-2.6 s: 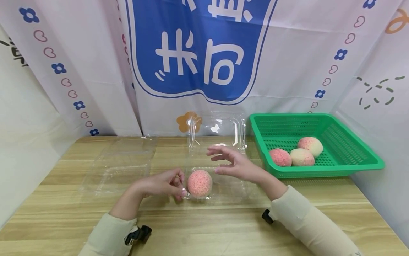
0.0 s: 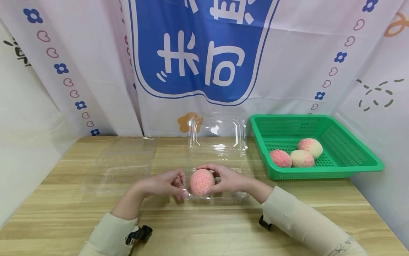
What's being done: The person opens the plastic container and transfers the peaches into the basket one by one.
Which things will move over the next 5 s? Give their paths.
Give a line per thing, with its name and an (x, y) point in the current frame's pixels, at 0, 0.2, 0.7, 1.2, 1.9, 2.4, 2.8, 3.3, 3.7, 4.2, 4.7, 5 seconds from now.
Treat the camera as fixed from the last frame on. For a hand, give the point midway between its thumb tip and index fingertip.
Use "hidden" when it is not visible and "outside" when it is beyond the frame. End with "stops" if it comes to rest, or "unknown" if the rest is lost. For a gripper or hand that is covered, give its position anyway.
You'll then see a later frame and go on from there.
pink peach: (202, 182) (203, 182) (207, 175) (215, 166) (232, 158) (251, 149) (267, 144) (288, 138) (303, 136) (328, 139) (331, 143) (333, 145)
right hand: (195, 180) (195, 180) (200, 173) (208, 164) (226, 156) (246, 147) (262, 141) (283, 135) (299, 133) (322, 136) (324, 138) (326, 140)

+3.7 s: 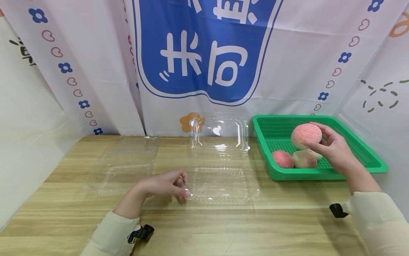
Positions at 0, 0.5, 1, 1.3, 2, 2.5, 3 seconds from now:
pink peach: (306, 137) (331, 140) (334, 144) (336, 146) (336, 153) (332, 158) hidden
right hand: (301, 133) (325, 137) (327, 139) (329, 141) (329, 148) (325, 154) unknown

